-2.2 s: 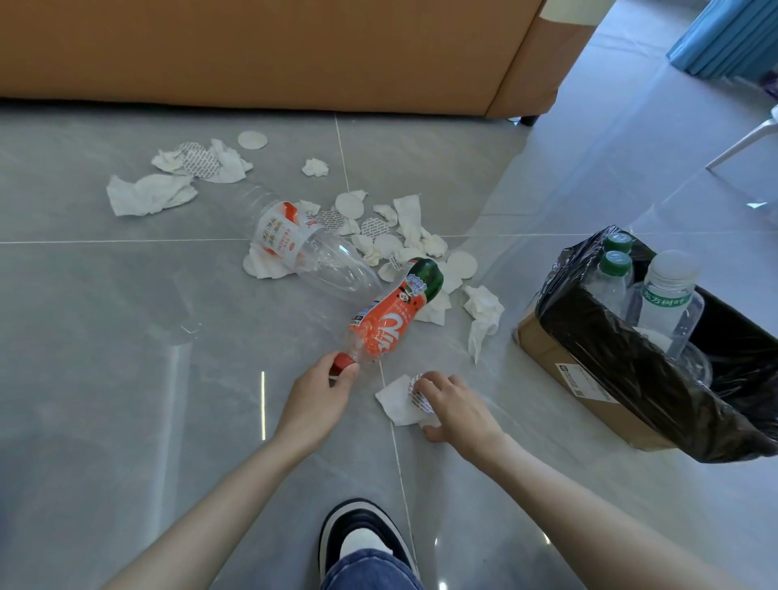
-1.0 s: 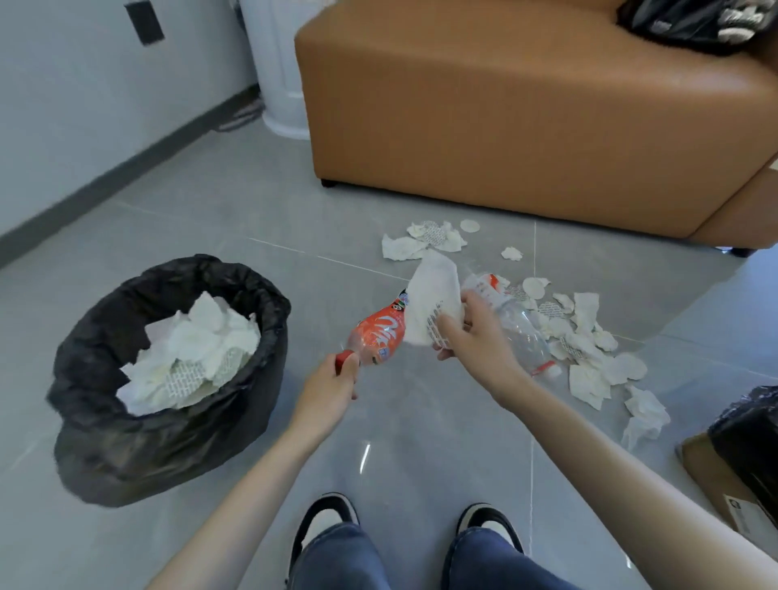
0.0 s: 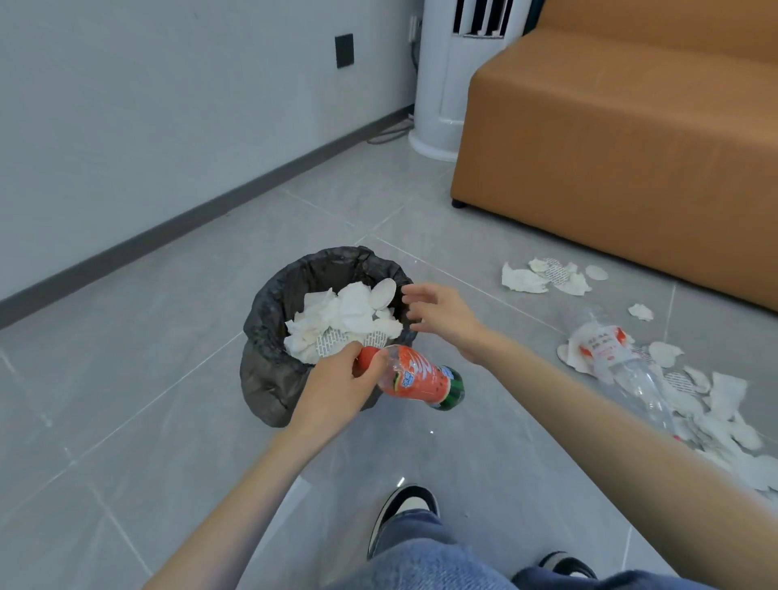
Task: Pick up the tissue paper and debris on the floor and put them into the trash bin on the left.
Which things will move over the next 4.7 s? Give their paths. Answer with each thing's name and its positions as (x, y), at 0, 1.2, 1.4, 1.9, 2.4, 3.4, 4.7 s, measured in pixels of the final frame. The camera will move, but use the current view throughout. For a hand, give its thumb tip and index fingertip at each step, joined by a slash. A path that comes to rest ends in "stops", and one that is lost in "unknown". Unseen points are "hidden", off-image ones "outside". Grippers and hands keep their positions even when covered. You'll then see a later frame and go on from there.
orange-labelled drink bottle: (416, 376) outside outside outside outside outside outside
left hand: (382, 349)/(364, 372) outside outside outside outside outside (762, 409)/outside
right hand: (415, 307)/(402, 290) outside outside outside outside outside outside

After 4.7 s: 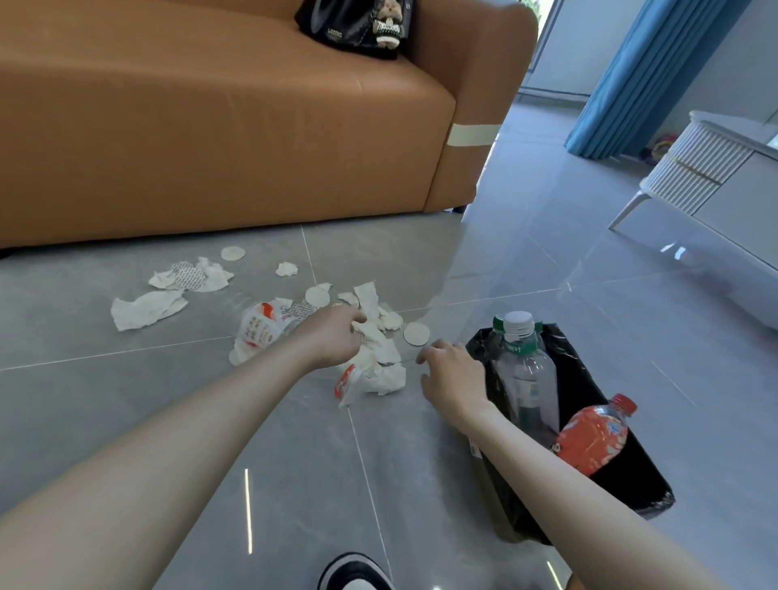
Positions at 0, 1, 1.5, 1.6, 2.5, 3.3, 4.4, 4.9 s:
orange-labelled drink bottle: (588, 443) (588, 443) (588, 443) (588, 443) (588, 443) (588, 443) (588, 443) (591, 461)
large clear bottle with red handle: (278, 332) (279, 333) (257, 319) (264, 312) (495, 160) (599, 360) (695, 382) (677, 372)
long crumpled tissue: (378, 381) (359, 408) (356, 404) (356, 403) (378, 401) stops
left hand: (353, 328)/(366, 311) (321, 377)/(344, 348) (259, 391)/(305, 360) (269, 386)/(318, 343) (495, 123)/(482, 78) (559, 301)/(555, 237) (626, 408)/(617, 375) (628, 466)/(583, 393)
right hand: (432, 369)/(421, 356) (379, 409)/(380, 412) (371, 408)/(370, 401) (362, 407)/(365, 387) (474, 219)/(529, 125) (579, 324)/(631, 291) (684, 349)/(757, 324) (666, 342)/(734, 312)

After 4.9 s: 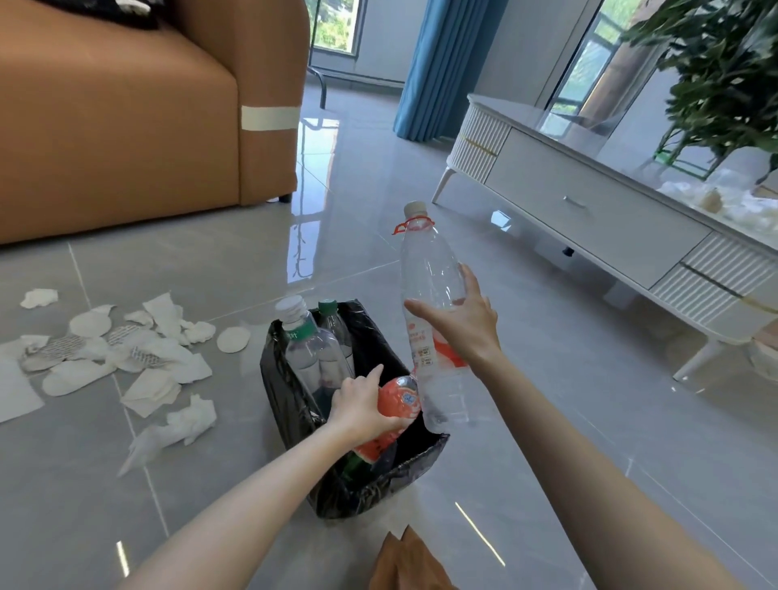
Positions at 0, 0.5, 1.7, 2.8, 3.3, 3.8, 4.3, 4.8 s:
orange-labelled drink bottle: (383, 425) (366, 408) (336, 425) (344, 405) (344, 405) (344, 405) (344, 405) hidden
large clear bottle with red handle: (436, 322) (438, 310) (365, 369) (377, 350) (377, 350) hidden hidden hidden
long crumpled tissue: (174, 431) (174, 431) (174, 431) (149, 440) (165, 448) (152, 437) (139, 426) outside
flat white tissue sheet: (16, 383) (16, 383) (16, 383) (16, 383) (16, 383) outside (15, 453) outside
folded white tissue: (151, 392) (151, 392) (151, 392) (151, 392) (151, 392) (146, 390) (117, 427) outside
left hand: (413, 418)/(378, 360) (380, 427)/(361, 369) (349, 411)/(296, 371) outside/(15, 385) (20, 424)/(21, 395) (1, 424)/outside outside outside
right hand: (411, 300)/(463, 261) (406, 288)/(464, 253) (360, 348)/(387, 317) (148, 427)/(141, 409) (162, 439)/(170, 429) (162, 374)/(151, 354) (124, 426)/(126, 423) outside

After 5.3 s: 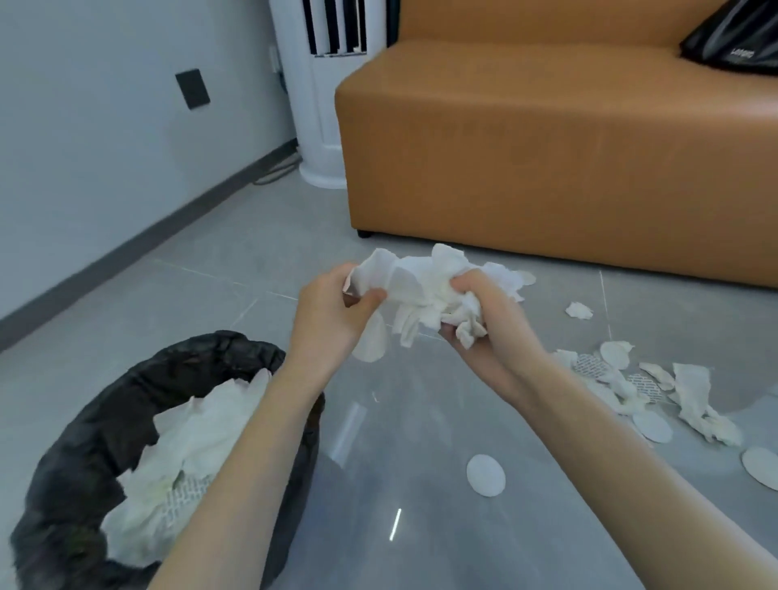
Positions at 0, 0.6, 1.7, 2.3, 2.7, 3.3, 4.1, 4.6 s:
round trash bin with black bag: (170, 468) (170, 468) (348, 389) (351, 364) (349, 376) (378, 359) (373, 360) (362, 361)
long crumpled tissue: (452, 298) (212, 390) hidden hidden hidden hidden hidden hidden
flat white tissue sheet: (387, 286) (195, 393) hidden hidden hidden hidden hidden hidden
folded white tissue: (452, 298) (223, 387) hidden hidden hidden hidden hidden hidden
wide crumpled tissue: (457, 305) (457, 305) (457, 305) (457, 305) (457, 305) (456, 300) (481, 338) (505, 439)
crumpled tissue with patterned pad: (497, 291) (497, 291) (497, 291) (497, 291) (497, 291) (495, 289) (518, 331) (552, 408)
patterned round cotton pad: hidden hidden hidden hidden hidden hidden (491, 325) (518, 401)
left hand: (382, 285)/(376, 283) (172, 423)/(187, 378) (355, 302)/(349, 283) (478, 301)/(471, 288) (458, 263)/(448, 275) (449, 254)/(446, 266) (459, 260)/(462, 256) (509, 292)/(520, 283)
right hand: (450, 287)/(452, 285) (183, 423)/(209, 364) (449, 375)/(435, 339) (535, 361)/(516, 348) (506, 325)/(496, 316) (444, 307)/(457, 274) (485, 347)/(484, 331) (524, 441)/(514, 414)

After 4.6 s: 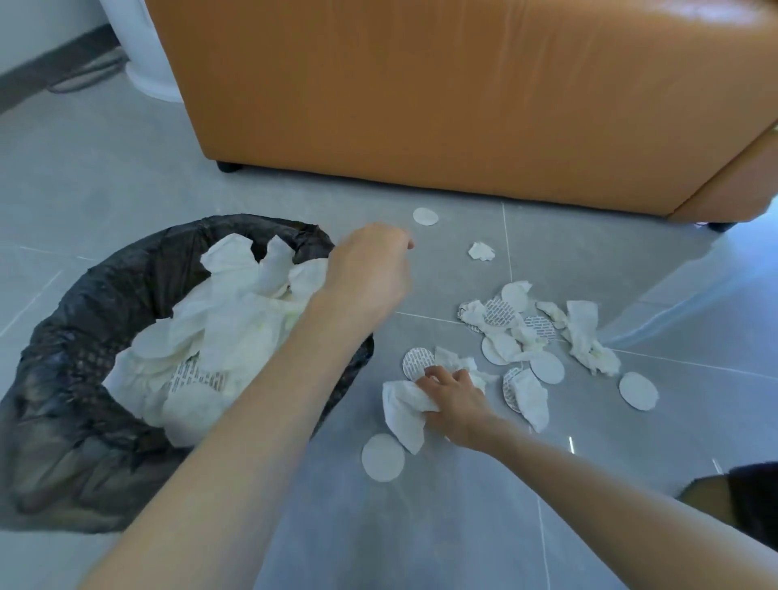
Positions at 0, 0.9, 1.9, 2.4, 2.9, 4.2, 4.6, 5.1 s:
wide crumpled tissue: (406, 411) (468, 451) (419, 516) (458, 366) (229, 265) hidden hidden hidden
crumpled tissue with patterned pad: (455, 367) (500, 424) stops
tissue scrap with patterned pad: (526, 397) (526, 397) (511, 477) (506, 365) (275, 257) hidden hidden hidden
left hand: (396, 248)/(410, 233) (456, 499)/(493, 458) (406, 515)/(434, 503) (458, 375)/(476, 348) (211, 263)/(231, 231) (255, 335)/(248, 286) (397, 312)/(398, 264) (408, 427)/(423, 396)
right hand: (426, 410)/(416, 380) (517, 438)/(498, 386) (510, 483)/(517, 444) (516, 366)/(521, 360) (274, 267)/(279, 236) (339, 342)/(329, 301) (437, 395)/(430, 369) (455, 429)/(443, 389)

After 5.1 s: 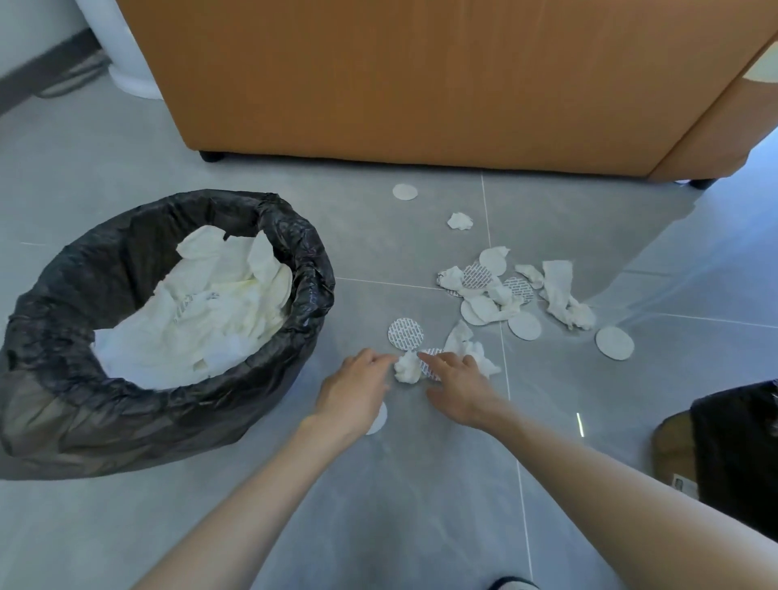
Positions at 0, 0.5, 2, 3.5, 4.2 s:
crumpled tissue with patterned pad: (459, 355) (469, 392) (480, 408) (207, 272) hidden
small tissue wad: (408, 367) (408, 367) (450, 402) hidden hidden
plain round cotton pad: (376, 417) (371, 416) (427, 438) hidden hidden
left hand: (383, 379)/(398, 351) (379, 437)/(377, 393) (431, 451)/(433, 393) (149, 284)/(117, 250) (409, 278)/(418, 253)
right hand: (432, 383)/(421, 348) (444, 418)/(437, 395) (488, 410)/(487, 392) (241, 257)/(234, 242) (469, 319)/(466, 303)

